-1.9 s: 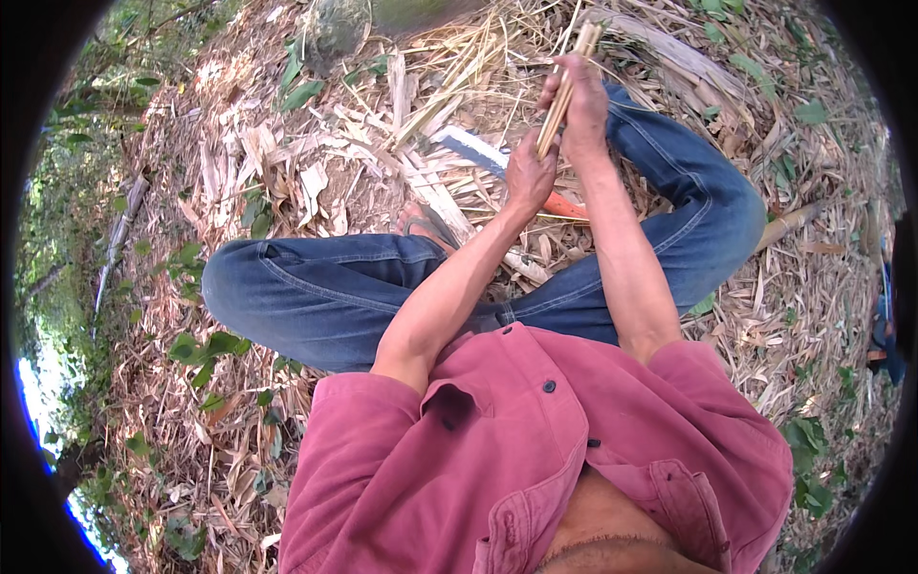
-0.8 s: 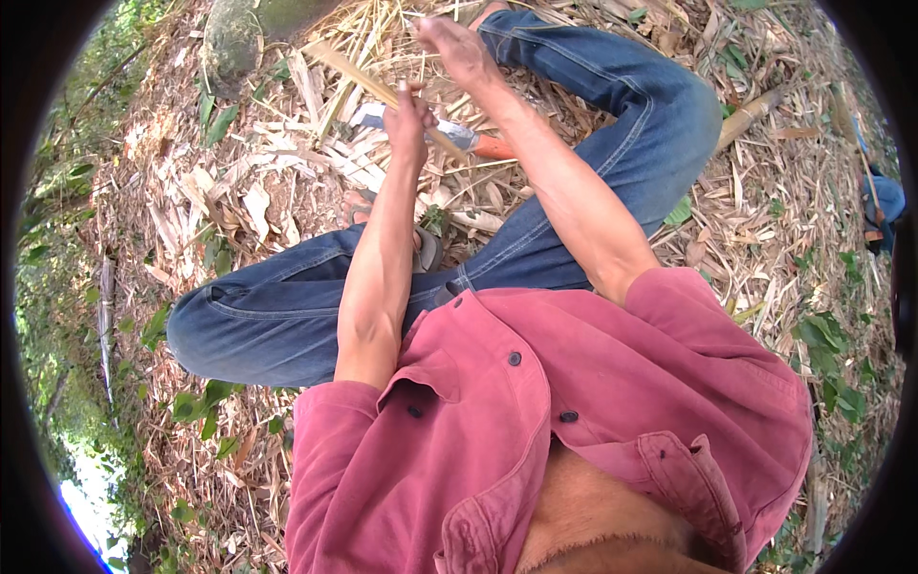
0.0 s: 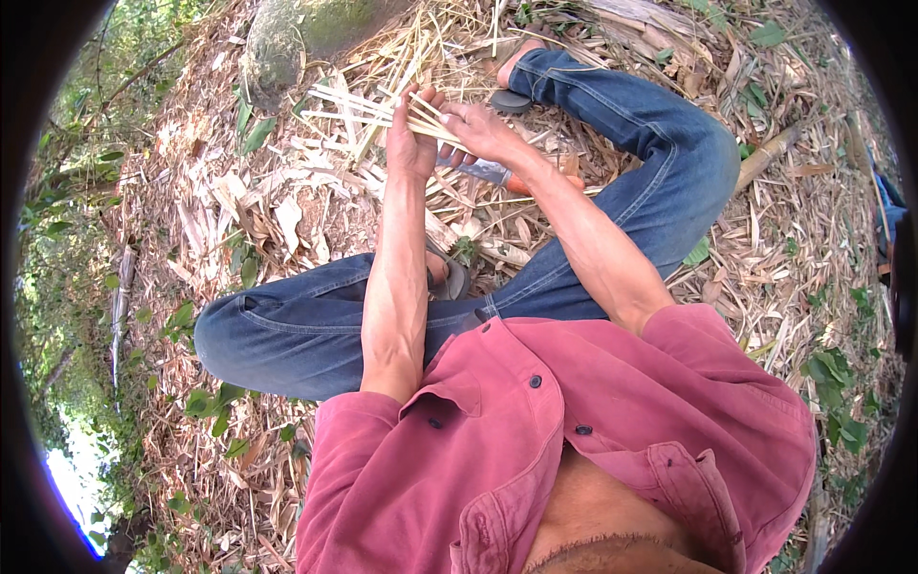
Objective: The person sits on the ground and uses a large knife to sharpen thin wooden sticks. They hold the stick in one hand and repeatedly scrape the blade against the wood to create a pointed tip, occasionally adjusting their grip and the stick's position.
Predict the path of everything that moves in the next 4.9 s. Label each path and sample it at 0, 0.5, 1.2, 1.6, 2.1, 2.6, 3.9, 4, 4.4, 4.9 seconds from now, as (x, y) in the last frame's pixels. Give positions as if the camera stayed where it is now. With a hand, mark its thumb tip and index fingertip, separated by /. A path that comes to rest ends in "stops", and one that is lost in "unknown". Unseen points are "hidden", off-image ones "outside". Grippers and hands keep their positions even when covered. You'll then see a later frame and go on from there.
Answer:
bundle of thin bamboo sticks: (394, 118) (398, 114) (338, 122) (138, 218) hidden hidden hidden (101, 102) (250, 170) (326, 209)
left hand: (398, 99)/(414, 85) (433, 95)/(446, 89) (376, 99)/(382, 103) (147, 162)/(154, 160) (305, 274)/(304, 271) (229, 351)/(231, 355) unknown
right hand: (444, 118)/(439, 128) (458, 108)/(459, 106) (430, 155)/(440, 148) (432, 178)/(432, 169) (449, 178)/(452, 167) (437, 177)/(439, 170) (437, 151)/(433, 148) (441, 151)/(438, 149) (454, 175)/(456, 169) (469, 168)/(472, 163)

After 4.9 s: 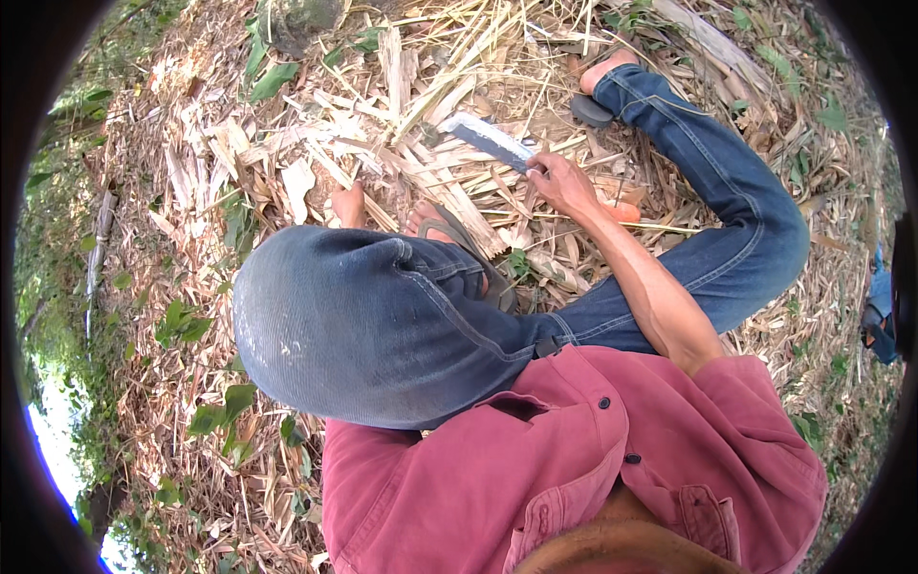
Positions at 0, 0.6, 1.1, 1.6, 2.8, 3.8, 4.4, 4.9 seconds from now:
large knife with orange handle: (525, 162) (525, 162) (525, 162) (525, 162) (556, 144) (531, 71) (535, 48) outside
bundle of thin bamboo sticks: (354, 189) (386, 144) (357, 214) stops
single thin bamboo stick: hidden hidden (299, 155) (191, 52) (182, 25) outside (525, 16) (506, 51)
left hand: (357, 180)/(355, 183) (366, 150)/(359, 152) (306, 176)/(306, 175) (173, 93)/(165, 91) (201, 69)/(243, 40) (467, 63)/(471, 93) (504, 81)/(524, 98) (483, 105)/(510, 121)
right hand: (533, 174)/(533, 167) (849, 139)/(850, 127) (747, 88)/(749, 81) (591, 121)/(586, 114) (552, 156)/(572, 165) (559, 124)/(591, 88) (566, 93)/(599, 52) (621, 9)/(649, 8)

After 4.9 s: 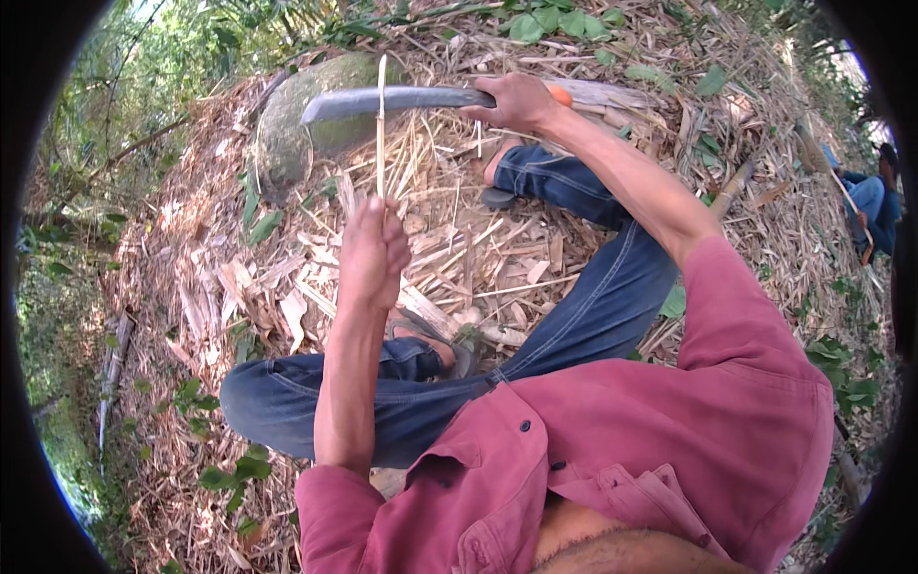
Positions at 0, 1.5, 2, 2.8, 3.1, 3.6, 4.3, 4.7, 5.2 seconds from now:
large knife with orange handle: (445, 96) (464, 69) (436, 186) (505, 45) (452, 148) (429, 197) (467, 79) (434, 185) (446, 173)
single thin bamboo stick: (380, 165) (408, 188) (394, 175) (396, 172) (387, 185) (393, 187) (392, 179) (392, 177) (407, 157)
left hand: (376, 198)/(394, 203) (400, 228)/(417, 241) (388, 219)/(410, 228) (388, 221)/(412, 220) (381, 221)/(400, 206) (390, 223)/(405, 226) (390, 221)/(406, 200) (396, 223)/(399, 209) (411, 225)/(400, 205)
right hand: (465, 110)/(496, 98) (479, 84)/(515, 95) (453, 208)/(479, 178) (510, 67)/(545, 86) (478, 176)/(506, 162) (450, 220)/(475, 188) (500, 109)/(529, 118) (458, 210)/(486, 180) (475, 187)/(499, 163)

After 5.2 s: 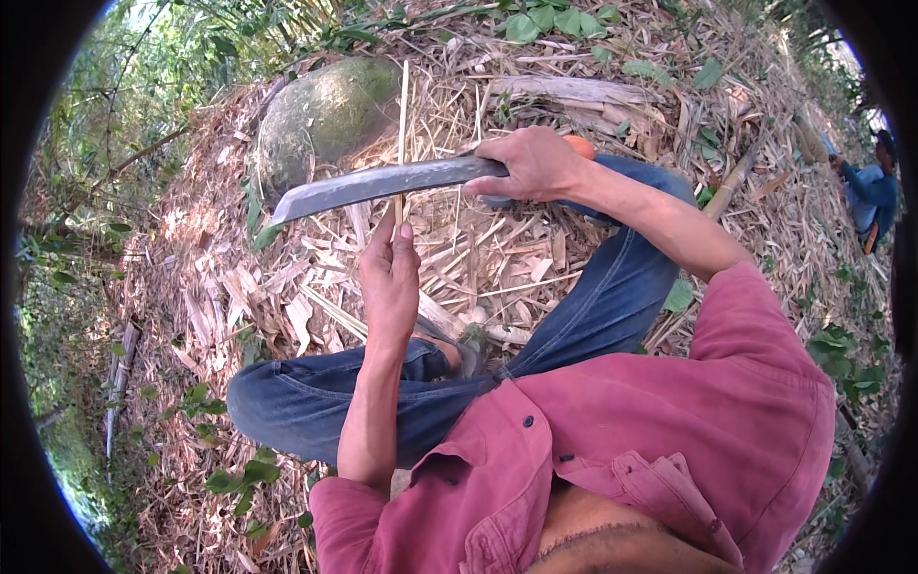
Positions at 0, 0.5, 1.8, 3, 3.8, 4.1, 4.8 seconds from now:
large knife with orange handle: (442, 172) (461, 61) (418, 200) (432, 142) (414, 126) (425, 95) (417, 188)
single thin bamboo stick: (402, 158) (406, 169) (384, 180) (382, 195) (380, 207) (381, 215) (374, 223)
left hand: (408, 225)/(397, 206) (403, 229)/(411, 209) (398, 224)/(406, 235) (389, 230)/(401, 215) (384, 233)/(387, 205) (384, 234)/(387, 210) (377, 237)/(392, 231)
right hand: (470, 185)/(494, 160) (483, 89)/(514, 96) (451, 220)/(469, 181) (450, 164)/(482, 138) (437, 150)/(463, 124) (436, 115)/(468, 104) (439, 206)/(466, 171)

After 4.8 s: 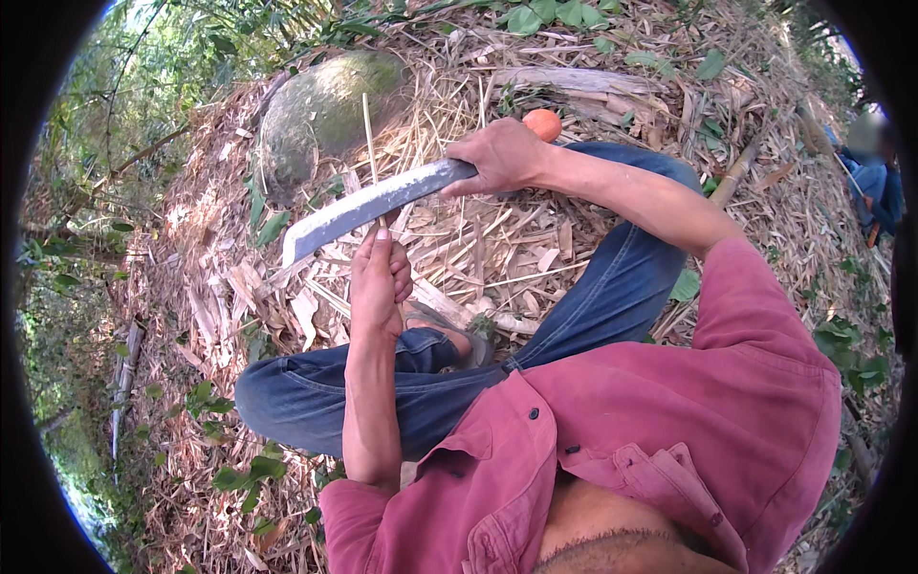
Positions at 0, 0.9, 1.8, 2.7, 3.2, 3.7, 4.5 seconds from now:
large knife with orange handle: (425, 179) (436, 161) (464, 195) (508, 181) (503, 174) (508, 149) (449, 116)
single thin bamboo stick: (382, 215) (386, 210) (379, 222) (428, 201) (416, 199) (422, 208) (370, 170)
right hand: (447, 197)/(473, 162) (465, 178)/(488, 149) (465, 234)/(458, 232) (495, 234)/(487, 225) (493, 237)/(486, 228) (523, 212)/(510, 206) (507, 141)/(516, 140)

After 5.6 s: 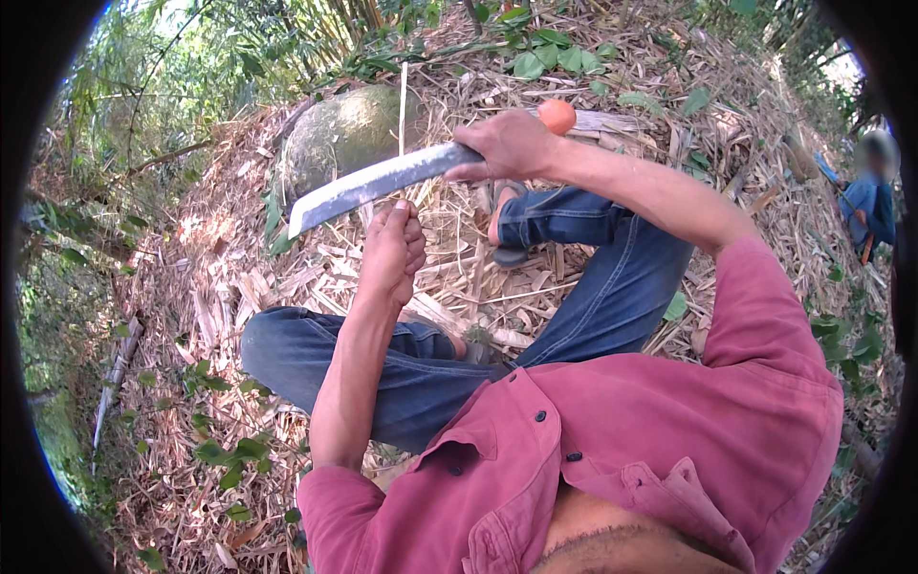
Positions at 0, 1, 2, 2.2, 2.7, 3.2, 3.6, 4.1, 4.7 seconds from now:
large knife with orange handle: (427, 162) (434, 149) (457, 127) (455, 154) (485, 85) (461, 147) (453, 156) (495, 71) (449, 130)
single thin bamboo stick: (402, 155) (404, 172) (422, 158) (424, 151) (433, 168) (430, 169) (429, 174) (442, 166) hidden
left hand: (404, 201)/(414, 213) (404, 199)/(415, 211) (420, 193)/(431, 206) (424, 193)/(434, 205) (429, 210)/(438, 224) (425, 205)/(438, 214) (425, 206)/(438, 217) (433, 218)/(446, 228) unknown
right hand: (453, 180)/(477, 147) (455, 155)/(484, 133) (471, 145)/(498, 124) (471, 169)/(497, 142) (494, 107)/(525, 101) (481, 162)/(507, 141) (480, 169)/(502, 143) (509, 91)/(538, 103) (473, 146)/(499, 127)

